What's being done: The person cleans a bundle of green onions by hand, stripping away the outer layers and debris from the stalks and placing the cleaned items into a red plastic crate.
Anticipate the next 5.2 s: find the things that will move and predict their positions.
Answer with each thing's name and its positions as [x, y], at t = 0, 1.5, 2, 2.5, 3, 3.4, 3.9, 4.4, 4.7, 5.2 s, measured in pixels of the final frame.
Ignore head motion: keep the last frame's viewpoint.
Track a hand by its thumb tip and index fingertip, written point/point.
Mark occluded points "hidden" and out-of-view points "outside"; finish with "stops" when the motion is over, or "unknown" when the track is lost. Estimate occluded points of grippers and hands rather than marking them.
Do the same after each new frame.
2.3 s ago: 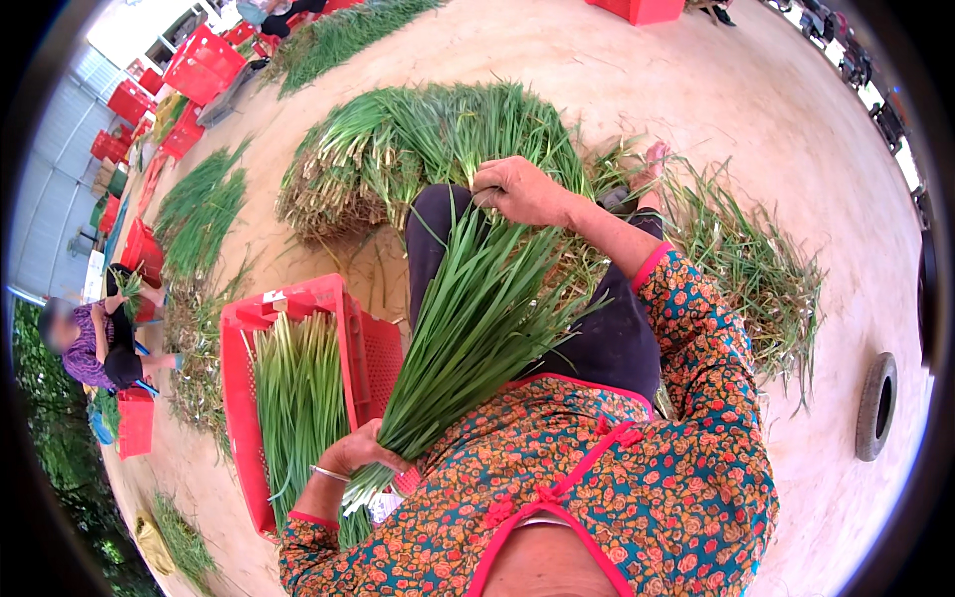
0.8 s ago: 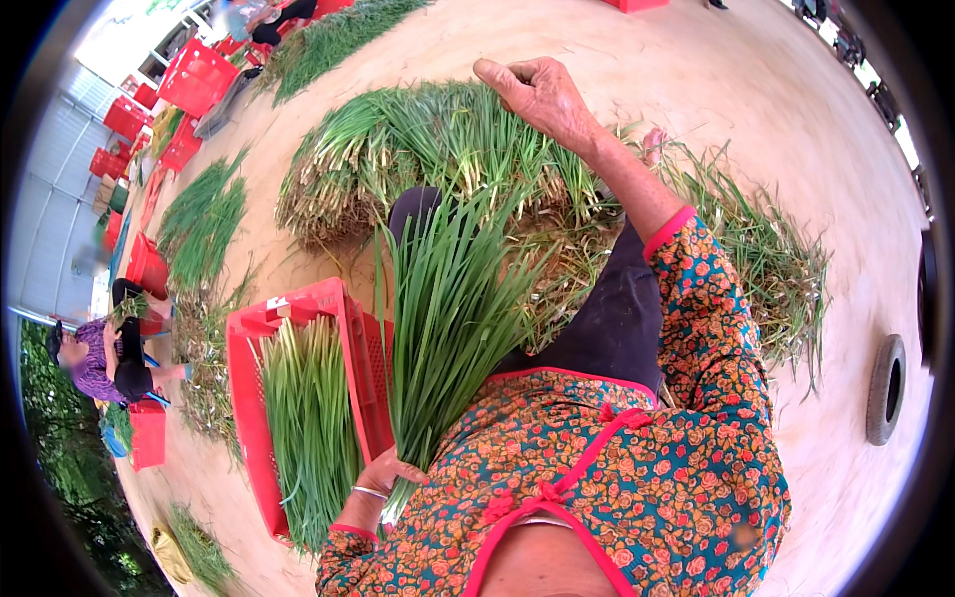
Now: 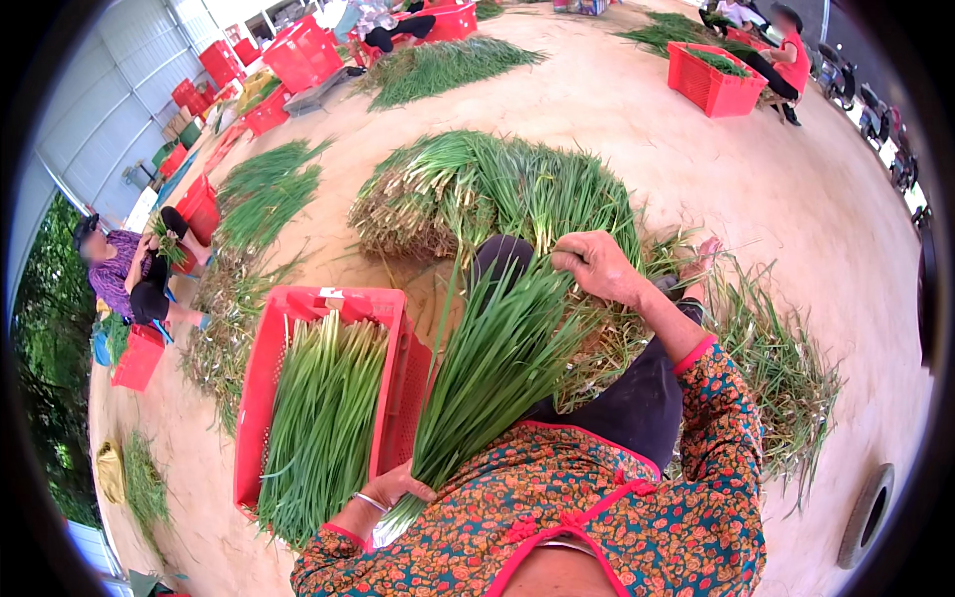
bunch of green onions: [480, 373] [463, 364] [480, 366] [479, 362] [488, 361] [477, 364] [461, 377] [471, 374] stops
left hand: [434, 500]/[445, 454] [430, 481]/[446, 455] [440, 486]/[453, 446] [444, 483]/[452, 438] [448, 486]/[455, 440] [442, 488]/[449, 447] [427, 494]/[436, 463] [438, 493]/[448, 451] [445, 487]/[454, 451] [443, 483]/[453, 458]
right hand: [555, 261]/[563, 262] [570, 239]/[568, 229] [585, 240]/[585, 256] [568, 327]/[566, 328] [569, 326]/[569, 320] [655, 279]/[659, 283] [619, 322]/[622, 314] [551, 353]/[565, 348] [632, 293]/[635, 291] [516, 335]/[511, 335]

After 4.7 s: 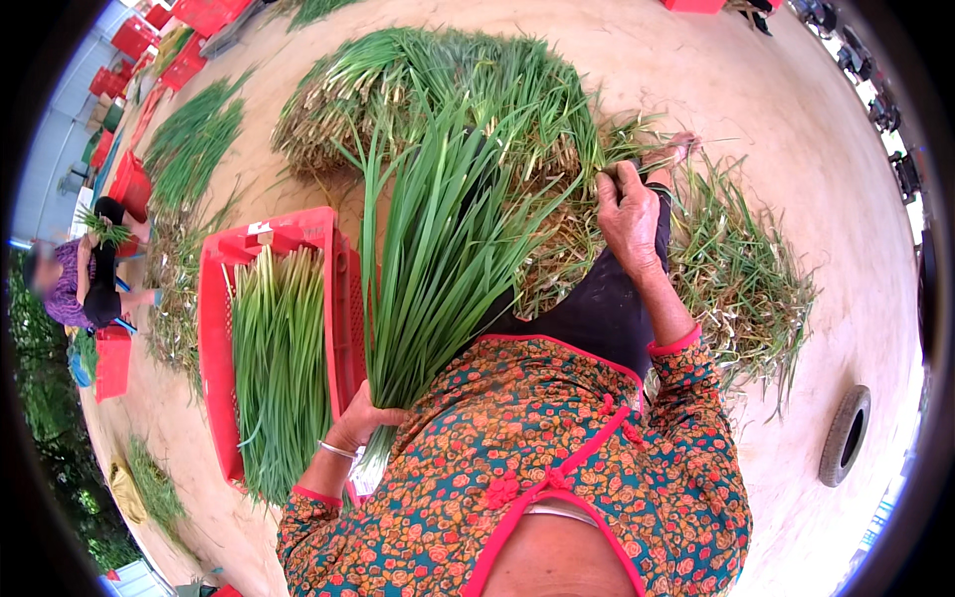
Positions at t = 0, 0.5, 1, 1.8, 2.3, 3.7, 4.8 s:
bunch of green onions: [425, 276] [420, 280] [422, 262] [478, 146] [466, 156] [393, 217] [412, 265]
left hand: [410, 420]/[414, 375] [408, 415]/[414, 383] [405, 408]/[409, 377] [400, 296]/[396, 257] [404, 292]/[403, 258] [382, 379]/[393, 336] [390, 409]/[395, 374]
right hand: [598, 180]/[601, 178] [460, 237]/[456, 236] [489, 221]/[499, 210] [464, 100]/[501, 70] [444, 24]/[488, 8] [550, 152]/[529, 158] [459, 222]/[476, 239]

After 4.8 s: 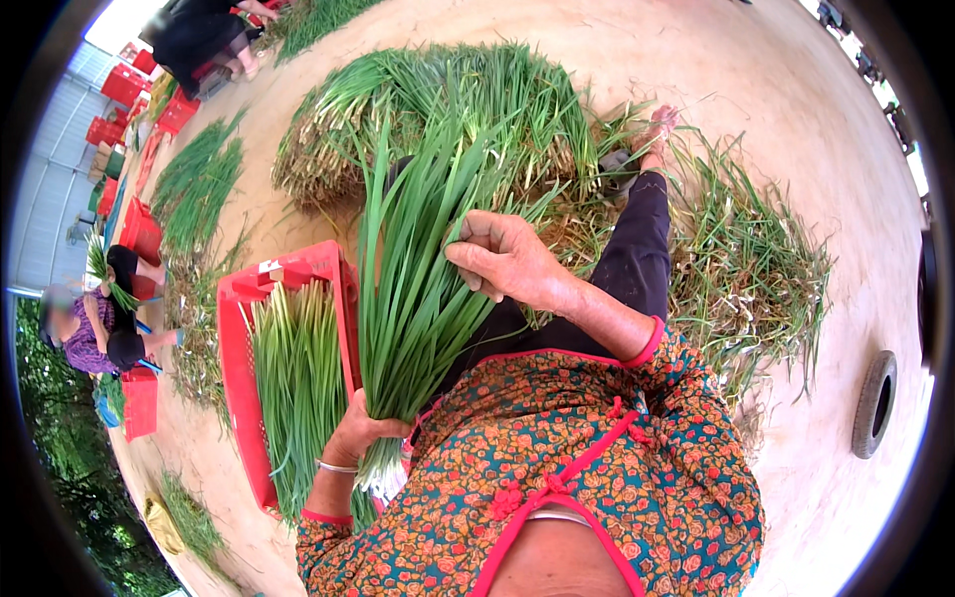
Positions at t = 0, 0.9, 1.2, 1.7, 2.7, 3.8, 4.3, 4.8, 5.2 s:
bunch of green onions: [418, 291] [428, 320] [432, 315] [442, 311] [438, 315] [421, 332] [416, 325] [423, 324] [426, 322]
left hand: [410, 431]/[412, 397] [426, 450]/[426, 418] [423, 446]/[425, 415] [425, 449]/[427, 416] [414, 460]/[416, 425] [418, 464]/[414, 426] [415, 461]/[414, 421] [418, 461]/[423, 421] [416, 465]/[425, 425]
right hand: [451, 249]/[470, 264] [553, 169]/[575, 192] [453, 223]/[451, 216] [513, 167]/[529, 163] [531, 116]/[538, 123] [589, 195]/[595, 209] [479, 294]/[474, 274] [524, 206]/[526, 201] [496, 192]/[499, 190]

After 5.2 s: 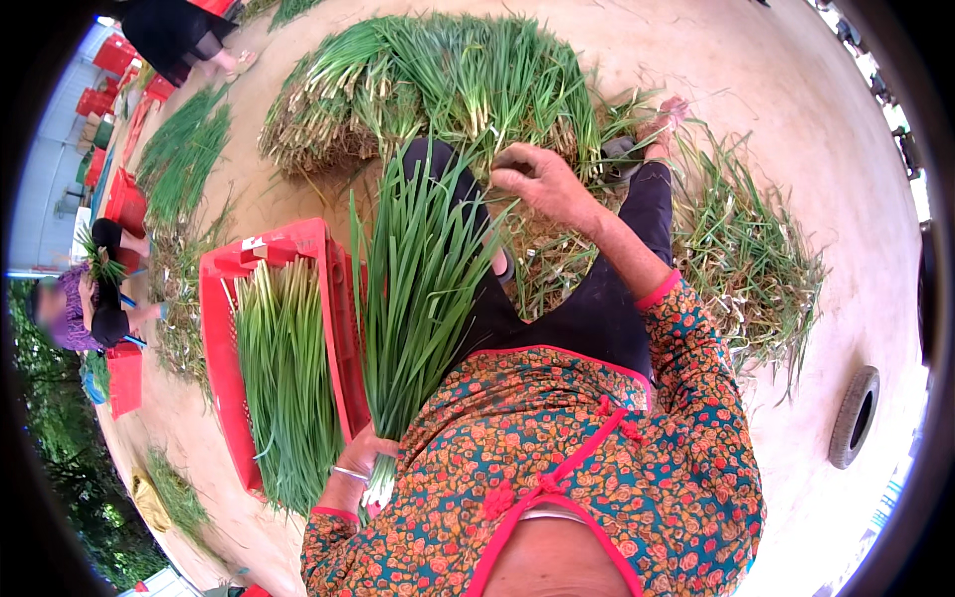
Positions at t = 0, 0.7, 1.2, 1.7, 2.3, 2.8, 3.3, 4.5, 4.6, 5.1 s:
bunch of green onions: [415, 306] [419, 296] [351, 274] [320, 261] [223, 225] [282, 426] [218, 425] hidden hidden hidden
bunch of green onions: hidden hidden hidden hidden hidden hidden hidden [473, 87] [475, 94] [449, 67]
left hand: [402, 453]/[411, 410] [413, 445]/[410, 392] [385, 411]/[386, 372] [362, 388]/[358, 344] [300, 231]/[284, 219] [336, 390]/[304, 353] [220, 412]/[193, 383] [471, 129]/[449, 137] [491, 131]/[459, 141] [455, 110]/[450, 116]
right hand: [497, 177]/[499, 174] [493, 179]/[493, 177] [455, 163]/[461, 144] [517, 66]/[523, 66] [363, 293]/[335, 227] [345, 334]/[317, 328] [289, 217]/[279, 187] [524, 163]/[521, 164] [529, 165]/[525, 166] [516, 130]/[513, 133]

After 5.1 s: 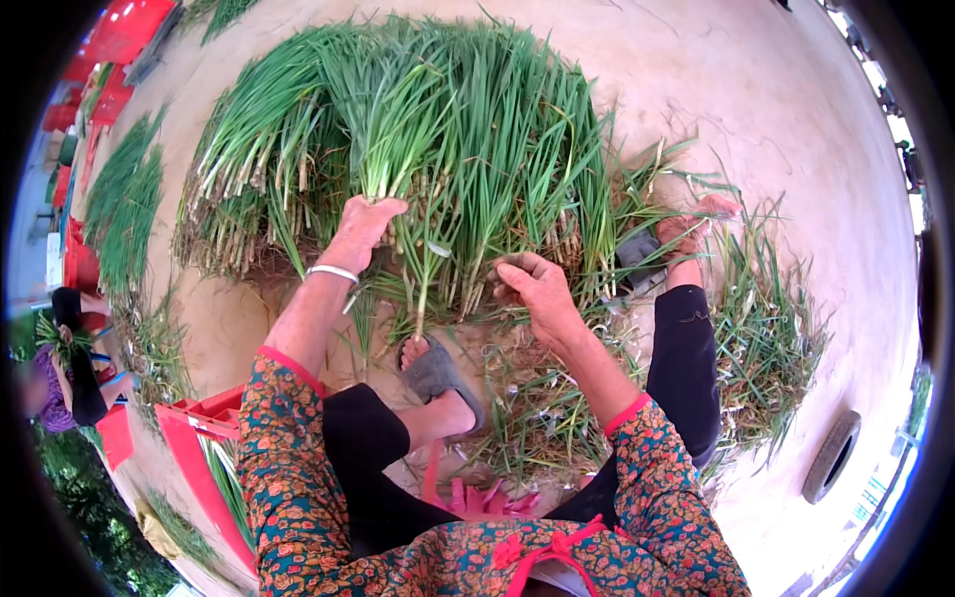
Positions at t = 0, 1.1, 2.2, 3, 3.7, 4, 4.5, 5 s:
bunch of green onions: [394, 137] [432, 185] [445, 178] [476, 173] [626, 84] [486, 265] [518, 304] [602, 352]
left hand: [407, 209]/[401, 213] [455, 269]/[424, 252] [451, 262]/[442, 238] [457, 236]/[454, 236] [469, 280]/[421, 261] [503, 331]/[532, 304] [546, 399]/[550, 353] [543, 398]/[536, 327]
right hand: [498, 265]/[493, 261] [511, 221]/[511, 227] [428, 246]/[442, 238] [466, 228]/[466, 232] [630, 222]/[627, 185] [541, 366]/[559, 332] [554, 400]/[557, 322] [526, 412]/[529, 368]

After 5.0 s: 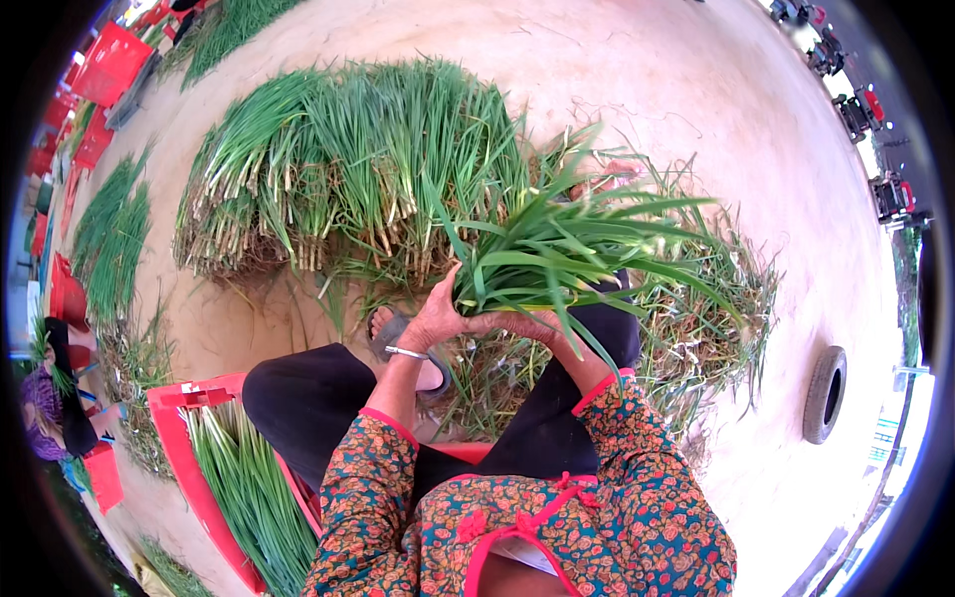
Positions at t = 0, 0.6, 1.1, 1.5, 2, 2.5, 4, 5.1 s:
bunch of green onions: [522, 261] [378, 385] [380, 263] [390, 311] [417, 459] [340, 451] [356, 440] [362, 441]
left hand: [489, 322]/[474, 265] [399, 387]/[416, 380] [421, 288]/[475, 294] [451, 304]/[485, 284] [405, 497]/[438, 424] [369, 527]/[355, 491] [364, 505]/[343, 479] [366, 498]/[341, 474]
right hand: [473, 326]/[471, 293] [422, 370]/[416, 334] [434, 310]/[431, 278] [453, 332]/[448, 301] [404, 554]/[366, 567] unknown

